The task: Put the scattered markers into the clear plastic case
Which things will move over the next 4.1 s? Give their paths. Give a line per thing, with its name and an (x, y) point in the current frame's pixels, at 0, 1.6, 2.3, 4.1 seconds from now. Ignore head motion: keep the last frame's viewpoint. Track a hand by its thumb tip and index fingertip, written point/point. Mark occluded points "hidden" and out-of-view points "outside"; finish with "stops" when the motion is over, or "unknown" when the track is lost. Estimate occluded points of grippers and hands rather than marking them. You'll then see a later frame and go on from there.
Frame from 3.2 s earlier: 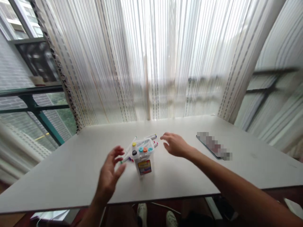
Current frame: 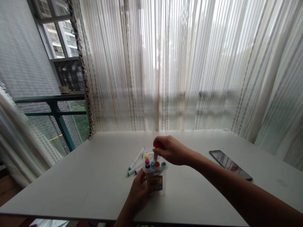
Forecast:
white marker with red cap: (156, 152) (153, 160) stops
white marker with purple cap: hidden hidden (170, 171) (153, 156)
right hand: (154, 150)/(154, 151) (163, 164)/(161, 163) (173, 171)/(174, 174) (161, 143)/(158, 146)

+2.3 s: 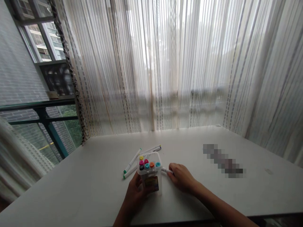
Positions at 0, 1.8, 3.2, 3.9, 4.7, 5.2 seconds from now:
white marker with purple cap: (166, 171) (147, 157) stops
white marker with dark blue cap: (152, 151) (152, 151) (152, 151) (177, 155) (162, 140) (155, 150)
right hand: (169, 171)/(170, 173) (155, 144)/(152, 147) (162, 160)/(159, 157) (187, 165)/(184, 168) (155, 149)/(157, 148) (149, 154)/(151, 158)

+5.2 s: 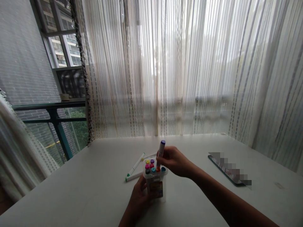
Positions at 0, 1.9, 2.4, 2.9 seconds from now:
white marker with dark blue cap: (160, 154) (159, 154) (156, 162) hidden
right hand: (155, 159)/(157, 162) (157, 150)/(157, 147) (155, 164)/(151, 164) (155, 164)/(153, 167)

